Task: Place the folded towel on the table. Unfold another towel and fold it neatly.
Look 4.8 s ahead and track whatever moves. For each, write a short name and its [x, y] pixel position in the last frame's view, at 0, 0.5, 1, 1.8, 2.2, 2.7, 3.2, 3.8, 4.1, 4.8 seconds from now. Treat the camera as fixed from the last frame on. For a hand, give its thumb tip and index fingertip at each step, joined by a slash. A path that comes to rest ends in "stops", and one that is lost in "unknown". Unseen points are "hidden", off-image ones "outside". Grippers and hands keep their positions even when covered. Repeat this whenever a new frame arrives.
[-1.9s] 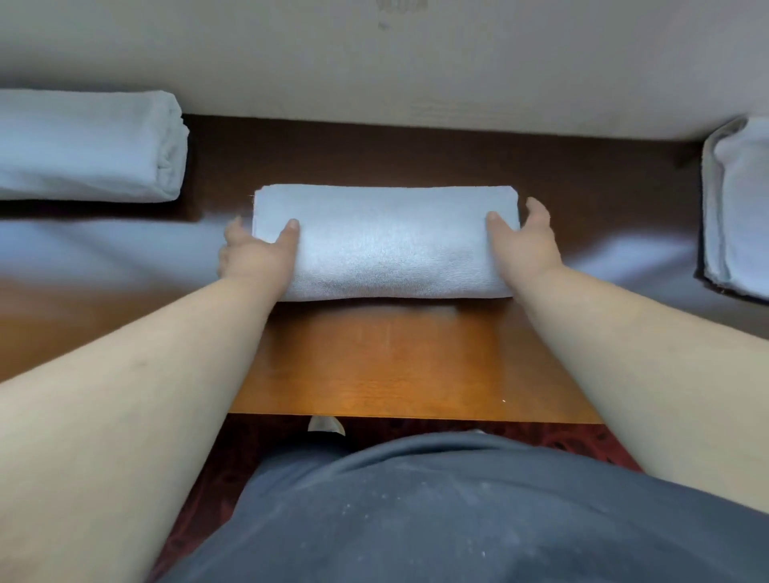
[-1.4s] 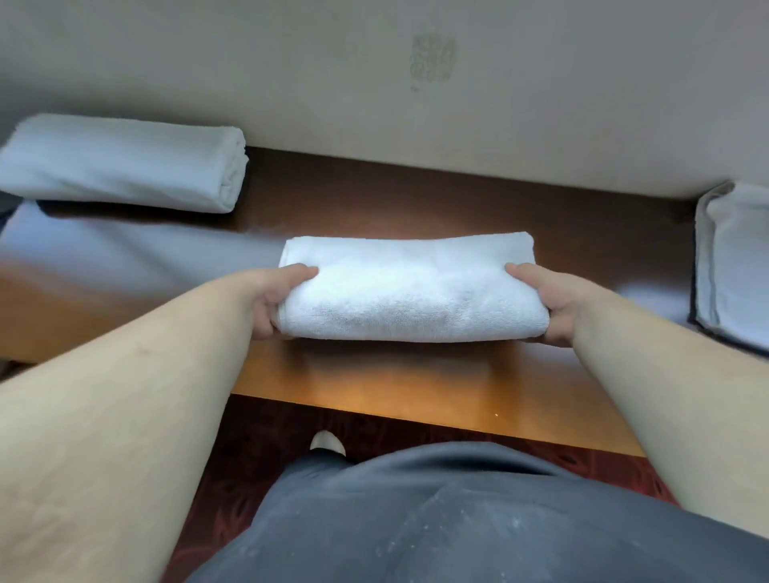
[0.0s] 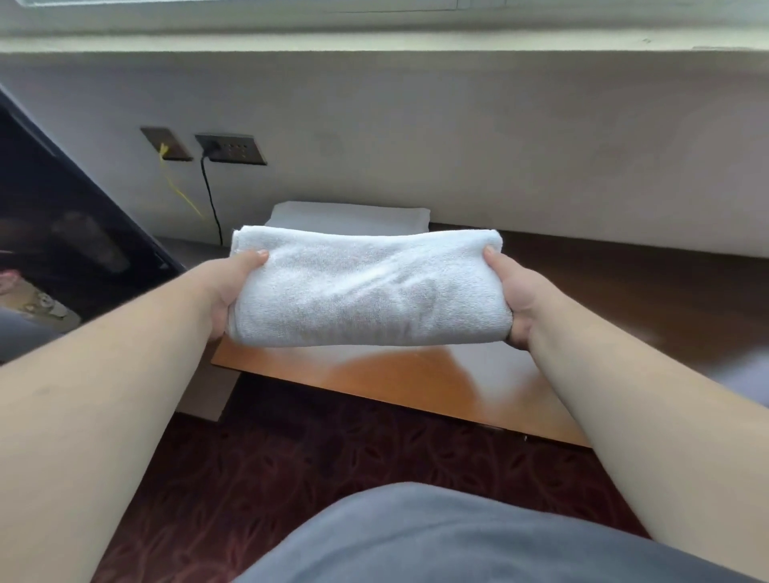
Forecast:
thick folded white towel: [370, 287] [351, 224] [346, 206] [348, 209] [346, 219] [346, 212] stops
left hand: [270, 252]/[270, 273] [261, 190]/[265, 204] [285, 169]/[288, 185] [313, 185]/[308, 165] [327, 200]/[324, 182] [275, 236]/[299, 205] [318, 253]/[328, 202] [359, 218]/[360, 189] [510, 262]/[512, 220] outside
right hand: [480, 250]/[465, 266] [440, 186]/[431, 206] [422, 186]/[413, 193] [387, 195]/[397, 176] [371, 202]/[400, 194] [394, 246]/[385, 195] [356, 245]/[376, 202] [477, 219]/[501, 216] [634, 295]/[677, 269] unknown

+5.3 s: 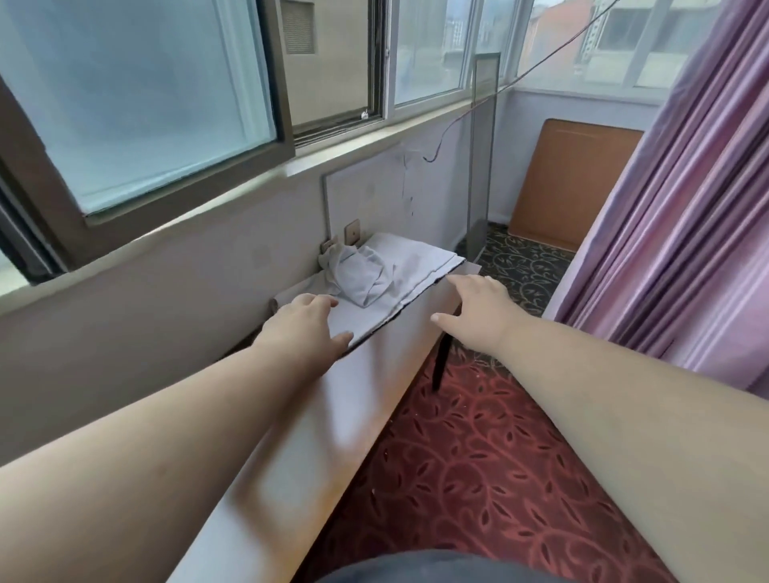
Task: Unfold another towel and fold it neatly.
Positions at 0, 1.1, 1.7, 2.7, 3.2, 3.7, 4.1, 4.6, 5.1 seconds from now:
thin white hand towel: [357, 273] [357, 273] [357, 273] [348, 246] [332, 278] [251, 381] [108, 488] outside outside
left hand: [349, 330]/[333, 296] [374, 294]/[353, 270] [364, 284]/[348, 264] [348, 260]/[345, 258] [333, 290]/[328, 279] [235, 367]/[231, 352] [66, 494]/[44, 476] outside outside
right hand: [430, 315]/[448, 278] [410, 282]/[404, 262] [373, 274]/[362, 255] [360, 258]/[360, 251] [340, 295]/[343, 295] [258, 372]/[248, 368] [136, 491]/[105, 498] outside [142, 562]/[132, 550]

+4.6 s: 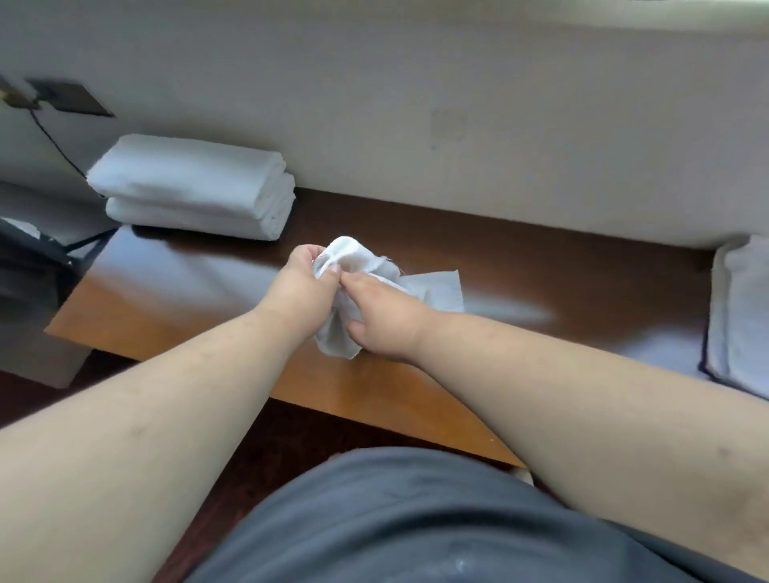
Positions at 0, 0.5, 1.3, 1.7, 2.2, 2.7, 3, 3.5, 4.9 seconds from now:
thin white hand towel: [367, 282] [363, 297] [417, 323] [445, 328] [496, 337] [551, 355] [559, 374] [487, 325] [401, 322]
left hand: [334, 262]/[328, 253] [329, 301]/[356, 279] [481, 296]/[438, 290] [501, 285]/[480, 284] [550, 254]/[560, 250] [602, 229]/[599, 232] [627, 296]/[627, 291] [538, 336]/[539, 322] [323, 324]/[327, 329]
right hand: [350, 314]/[335, 292] [419, 316]/[422, 300] [448, 313]/[451, 316] [475, 330]/[482, 300] [538, 385]/[528, 379] [629, 430]/[602, 416] [634, 459]/[616, 458] [586, 357]/[579, 349] [351, 230]/[346, 219]

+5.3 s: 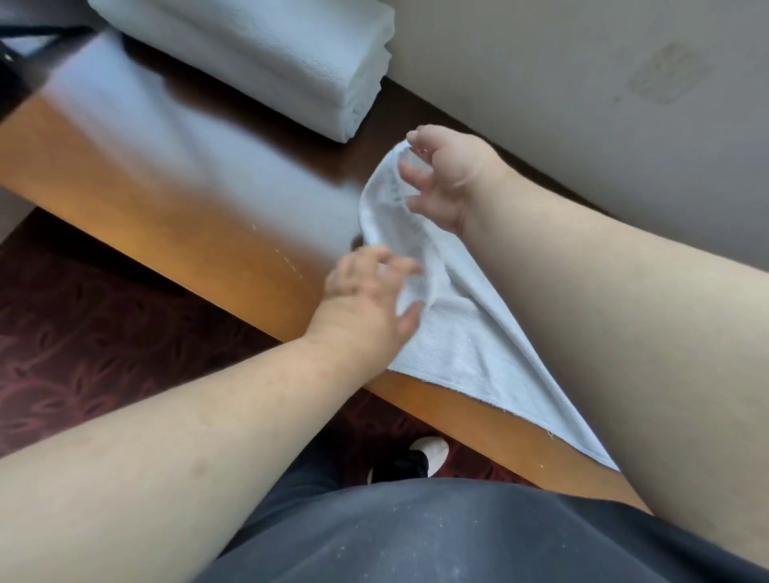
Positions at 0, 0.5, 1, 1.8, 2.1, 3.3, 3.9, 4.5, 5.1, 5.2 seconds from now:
thin white hand towel: [463, 319] [424, 306] [407, 300] [500, 292] [500, 292] [500, 292] [500, 292] [470, 331] [489, 311] [490, 313]
left hand: [419, 300]/[417, 267] [329, 279]/[349, 260] [297, 297]/[298, 275] [512, 310]/[516, 285] [641, 335]/[649, 310] [649, 352]/[666, 323] [397, 301]/[380, 248] [359, 281]/[359, 250] [305, 280]/[302, 254] [306, 284]/[296, 244]
right hand: [405, 146]/[400, 142] [378, 186]/[369, 176] [382, 209]/[377, 177] [589, 354]/[609, 337] [600, 426]/[619, 399] [673, 439]/[677, 444] [434, 262]/[444, 227] [370, 195]/[363, 160] [408, 144]/[388, 117] [402, 139]/[391, 121]

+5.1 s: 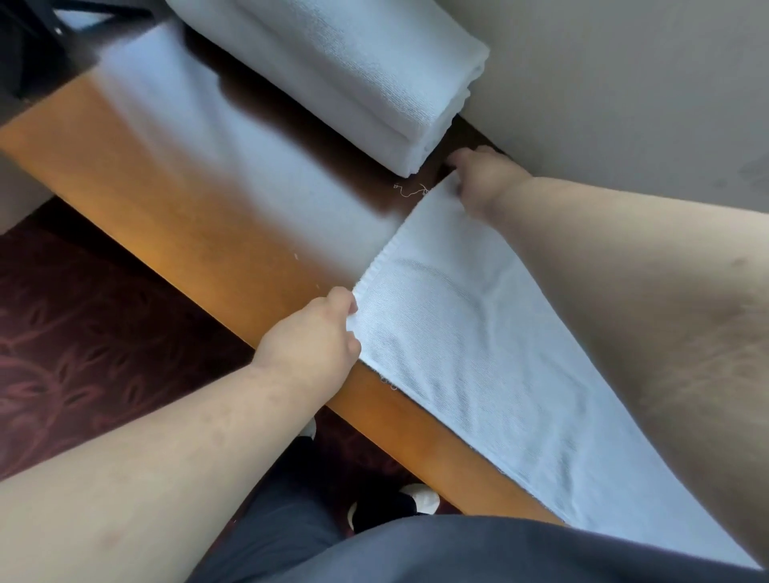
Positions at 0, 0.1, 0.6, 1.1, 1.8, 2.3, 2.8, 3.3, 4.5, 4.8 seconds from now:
thin white hand towel: [523, 373] [523, 374] [523, 389] [562, 373] [624, 414] [568, 428] [586, 401] [540, 365] [537, 400] [533, 397]
left hand: [344, 325]/[344, 295] [344, 329]/[339, 283] [419, 345]/[417, 350] [638, 499]/[650, 502] outside outside [616, 363]/[627, 337] [515, 436]/[511, 426] [503, 476]/[523, 422] [500, 479]/[550, 462]
right hand: [472, 188]/[453, 156] [467, 182]/[455, 161] [526, 158]/[510, 166] [717, 286]/[727, 253] outside outside [648, 525]/[652, 516] [667, 495]/[671, 487] outside [717, 483]/[723, 477]

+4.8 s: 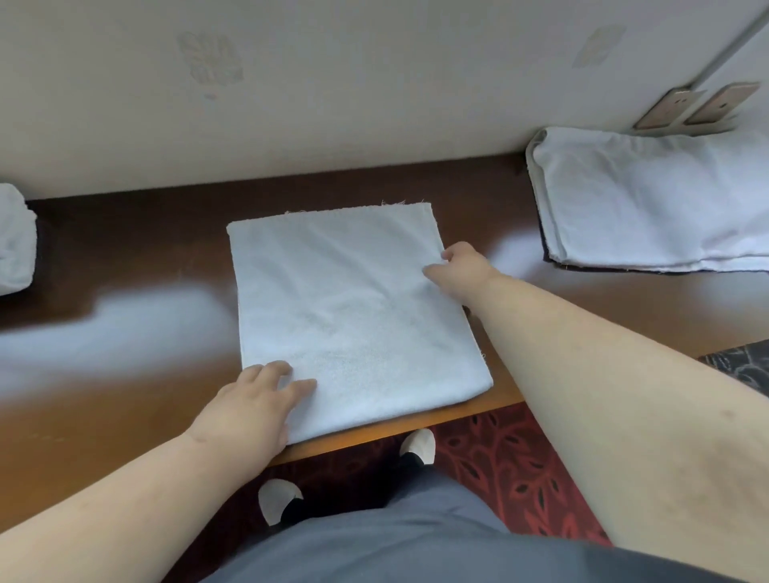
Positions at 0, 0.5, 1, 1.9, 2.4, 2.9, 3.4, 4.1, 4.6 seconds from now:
thin white hand towel: [352, 315] [361, 312] [355, 312] [355, 303] [362, 324] [360, 292] [363, 300] stops
left hand: [286, 415]/[315, 366] [276, 414]/[317, 365] [313, 442]/[317, 398] [244, 373]/[244, 376] [248, 347]/[249, 353] [242, 262]/[230, 253] [263, 343]/[255, 345] [272, 319]/[252, 342] [261, 311]/[244, 296]
right hand: [430, 267]/[446, 255] [444, 219]/[432, 209] [436, 416]/[442, 352] [498, 356]/[492, 346] [500, 301]/[503, 293] [453, 246]/[446, 213] [459, 304]/[471, 292] [456, 278]/[470, 285] [465, 278]/[453, 265]

